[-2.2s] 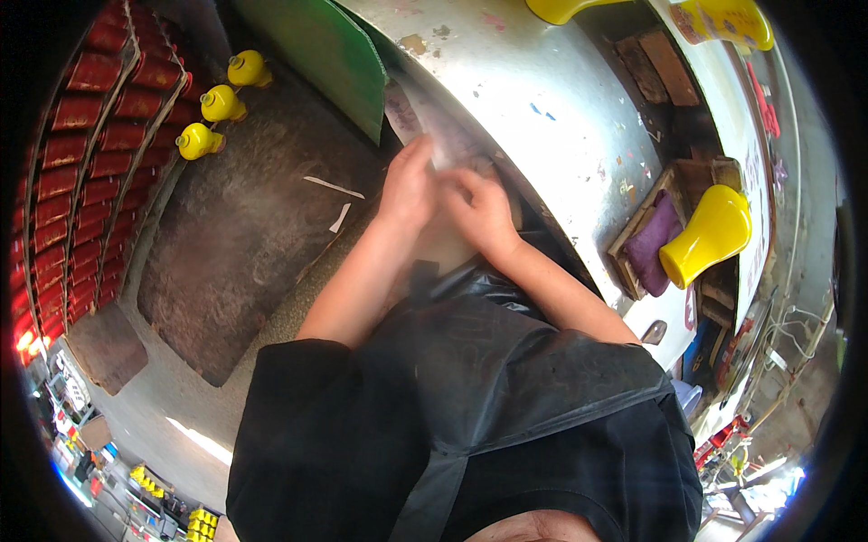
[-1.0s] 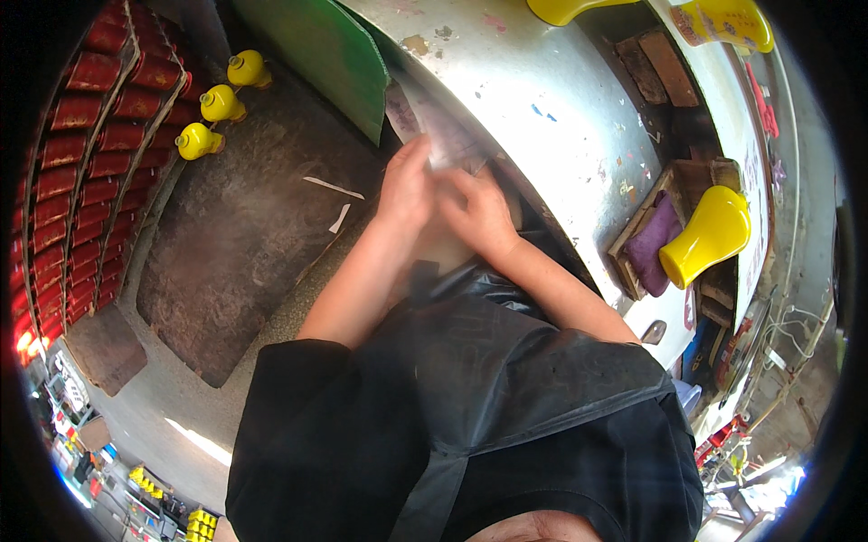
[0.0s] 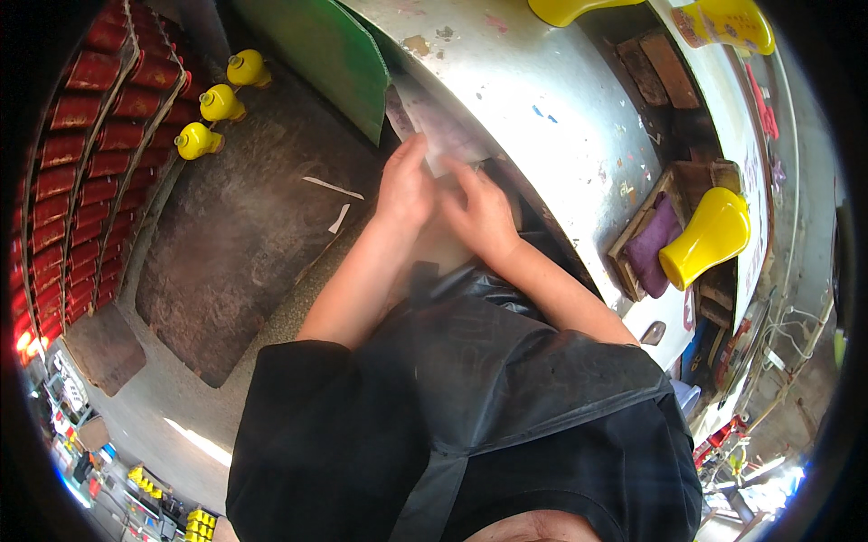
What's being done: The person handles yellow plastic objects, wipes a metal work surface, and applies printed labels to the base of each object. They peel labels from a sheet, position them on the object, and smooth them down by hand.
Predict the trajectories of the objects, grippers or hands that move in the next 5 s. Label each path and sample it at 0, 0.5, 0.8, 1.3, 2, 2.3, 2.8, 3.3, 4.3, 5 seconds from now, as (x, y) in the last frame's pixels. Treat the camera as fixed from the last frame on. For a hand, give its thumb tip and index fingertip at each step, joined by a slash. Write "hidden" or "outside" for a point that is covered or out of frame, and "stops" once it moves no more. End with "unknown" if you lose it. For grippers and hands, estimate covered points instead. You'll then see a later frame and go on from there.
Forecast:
decal sheets with maroon bands and purple flowers: (437, 125) (423, 120) (420, 108) hidden hidden hidden (418, 108) (420, 111) (420, 128) (421, 120)
left hand: (420, 136)/(431, 129) (424, 141)/(432, 139) (443, 133)/(453, 125) (434, 87)/(427, 99) (434, 94)/(427, 97) (432, 93)/(426, 99) (442, 96)/(436, 98) (445, 95)/(441, 97) (417, 140)/(428, 131) (403, 139)/(428, 132)
right hand: (448, 196)/(441, 164) (458, 187)/(449, 145) (457, 163)/(459, 141) (464, 151)/(465, 137) (453, 147)/(460, 131) (463, 147)/(467, 138) (476, 153)/(472, 155) (480, 159)/(478, 162) (442, 137)/(428, 127) (434, 148)/(426, 124)

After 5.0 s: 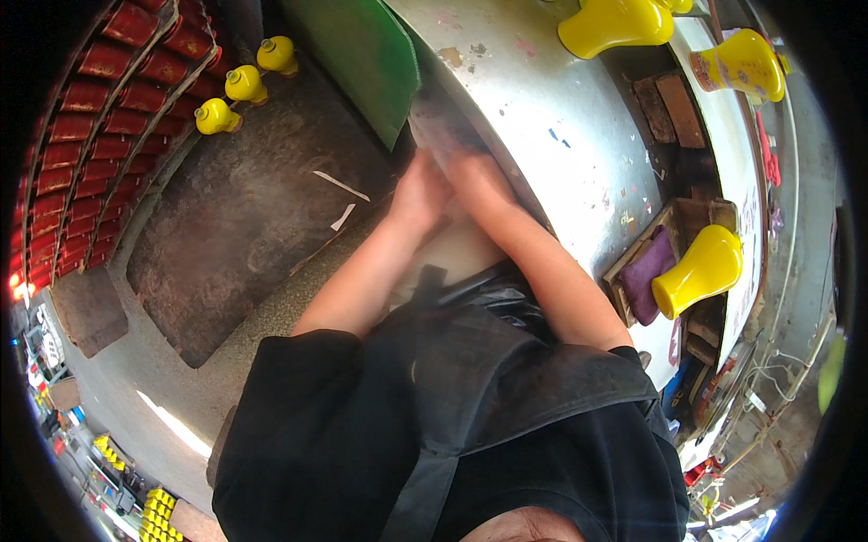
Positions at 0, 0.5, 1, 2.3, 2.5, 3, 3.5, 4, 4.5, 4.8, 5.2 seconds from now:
decal sheets with maroon bands and purple flowers: (439, 130) (438, 134) (437, 135) (445, 128) (455, 110) (659, 141) hidden hidden hidden outside (680, 6)
left hand: (420, 146)/(444, 143) (432, 151)/(445, 143) (435, 153)/(441, 144) (438, 142)/(446, 133) (436, 135)/(445, 131) (432, 135)/(432, 125) (439, 137)/(435, 122) (436, 143)/(429, 125) (442, 145)/(443, 126) (443, 129)/(437, 111) (449, 103)/(449, 93)
right hand: (448, 159)/(444, 134) (459, 152)/(457, 153) (449, 154)/(447, 140) (476, 176)/(471, 161) (514, 191)/(506, 171) (789, 295)/(800, 253) unknown

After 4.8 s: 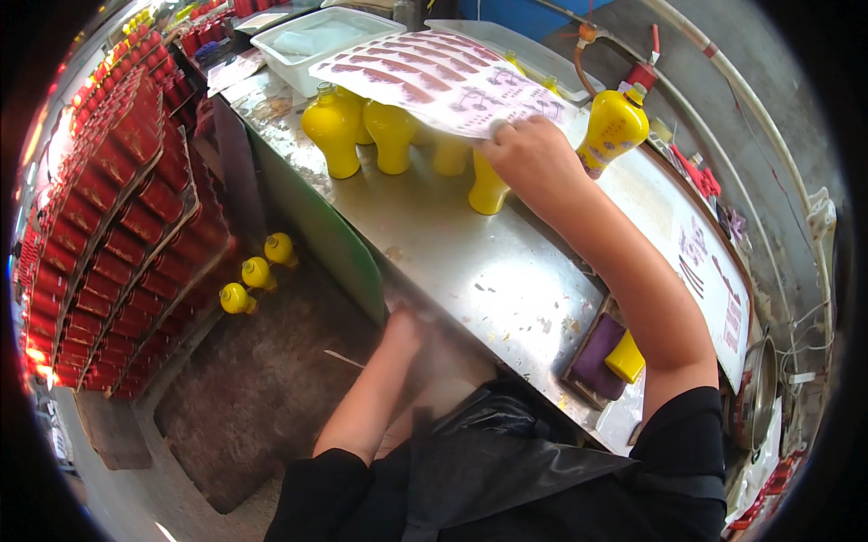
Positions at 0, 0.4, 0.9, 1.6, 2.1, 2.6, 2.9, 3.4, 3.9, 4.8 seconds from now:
decal sheets with maroon bands and purple flowers: (437, 81) (520, 137) stops
left hand: (417, 302)/(411, 288) (418, 280)/(418, 270) (413, 288)/(412, 282) (404, 303)/(409, 298) (410, 310)/(412, 301) (417, 313)/(414, 296) (418, 319)/(415, 303) stops
right hand: (503, 160)/(494, 151) (512, 202)/(512, 195) (413, 338)/(407, 322) (410, 290)/(414, 292) (413, 297)/(407, 295) (406, 316)/(412, 296) (410, 308)/(412, 300) (406, 290)/(409, 298) (409, 316)/(410, 314) (406, 305)/(404, 298)

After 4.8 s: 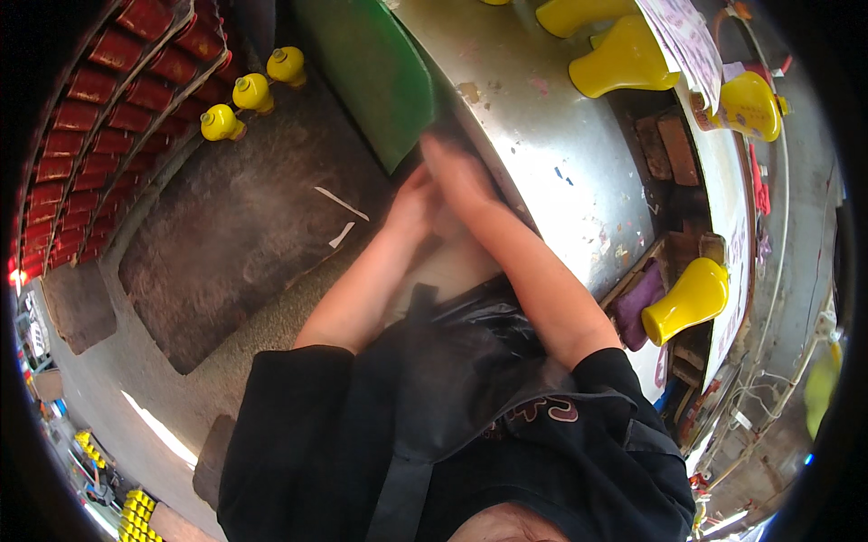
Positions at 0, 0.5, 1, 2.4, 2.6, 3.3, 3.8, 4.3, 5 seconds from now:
decal sheets with pink labels and dark arcs: hidden hidden hidden (427, 136) (425, 139) (434, 139) (446, 145) (470, 138) (654, 267)
left hand: (443, 180)/(442, 156) (437, 177)/(438, 159) (427, 174)/(436, 166) (441, 183)/(442, 158) (437, 180)/(437, 156) (425, 159)/(416, 146) (407, 133)/(389, 117) (407, 137)/(394, 120) (427, 149)/(413, 135)
right hand: (442, 157)/(438, 147) (424, 166)/(423, 160) (421, 187)/(419, 184) (427, 150)/(423, 148) (433, 134)/(427, 136) (438, 162)/(428, 171) (449, 177)/(443, 185) (484, 184)/(475, 183) (756, 340)/(737, 335)

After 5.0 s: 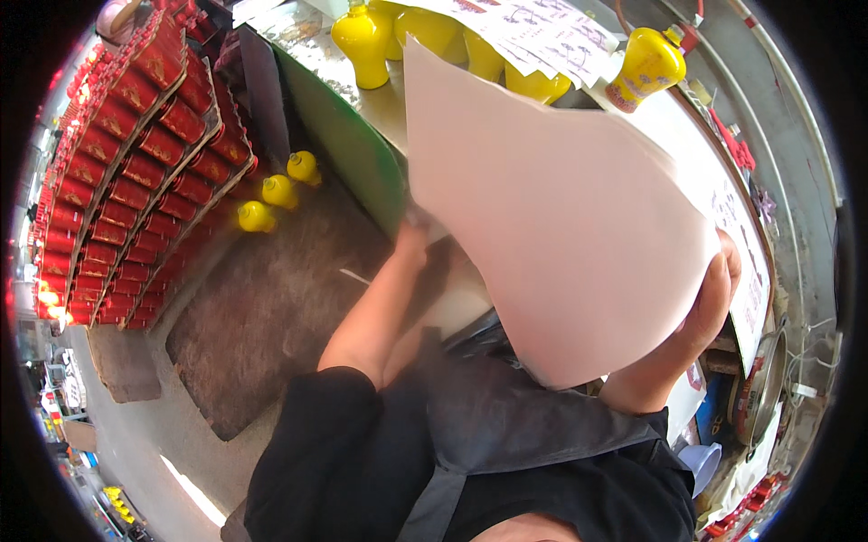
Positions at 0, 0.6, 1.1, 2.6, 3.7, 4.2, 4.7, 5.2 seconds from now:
decal sheets with maroon bands and purple flowers: (529, 33) (529, 33) (529, 33) (529, 33) (529, 33) (529, 33) (529, 33) outside
decal sheets with pink labels and dark arcs: (556, 224) (525, 244) (436, 345) (438, 228) (400, 173) outside (497, 10) (498, 19)
left hand: (423, 221)/(411, 212) (430, 195)/(439, 192) (337, 250)/(367, 231) (399, 248)/(398, 237) (330, 212)/(325, 185) (381, 5)/outside (430, 4)/(423, 5) (439, 18)/(433, 7)
right hand: (708, 242)/(686, 251) (685, 286)/(658, 283) (558, 489)/(543, 478) (512, 362)/(495, 349) (485, 257)/(483, 243) (602, 14)/(589, 15) (584, 60)/(610, 63) (600, 49)/(589, 60)

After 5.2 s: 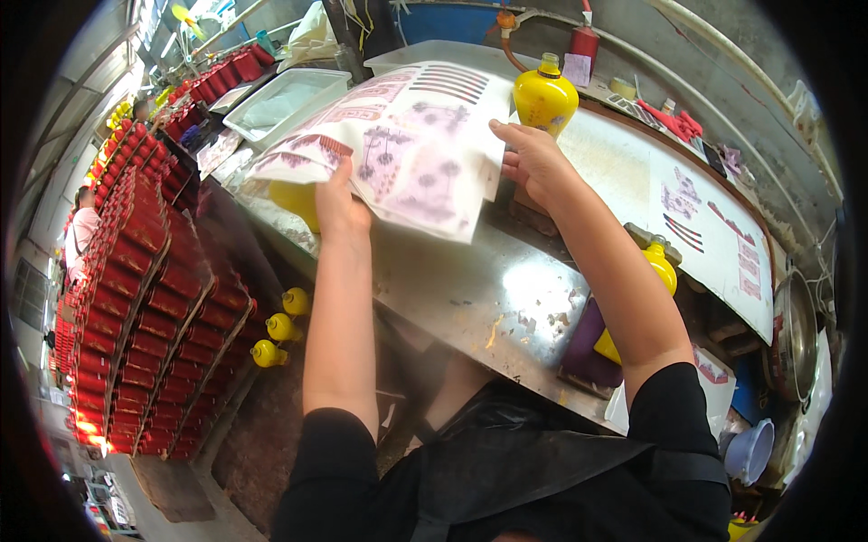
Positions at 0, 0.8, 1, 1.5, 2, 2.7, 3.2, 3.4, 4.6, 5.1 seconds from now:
decal sheets with maroon bands and purple flowers: (388, 130) (302, 106) (324, 69) (344, 178) (345, 135) hidden hidden hidden outside hidden
decal sheets with pink labels and dark arcs: (393, 138) (438, 202) (436, 186) (438, 230) (434, 216) (631, 149) (692, 163) (708, 196) (490, 146) (348, 72)
left hand: (347, 157)/(342, 145) (300, 292)/(311, 258) (310, 271)/(306, 244) (336, 267)/(328, 242) (357, 278)/(355, 258) (533, 189)/(553, 158) (557, 153)/(582, 130) (566, 173)/(590, 137) (432, 234)/(400, 187) (319, 111)/(307, 88)
right hand: (487, 124)/(490, 134) (579, 216)/(575, 203) (584, 226)/(580, 214) (552, 266)/(550, 248) (542, 266)/(542, 261) (701, 290)/(702, 280) (749, 273)/(740, 247) (737, 323)/(740, 307) (629, 226)/(615, 200) (671, 293)/(658, 282)

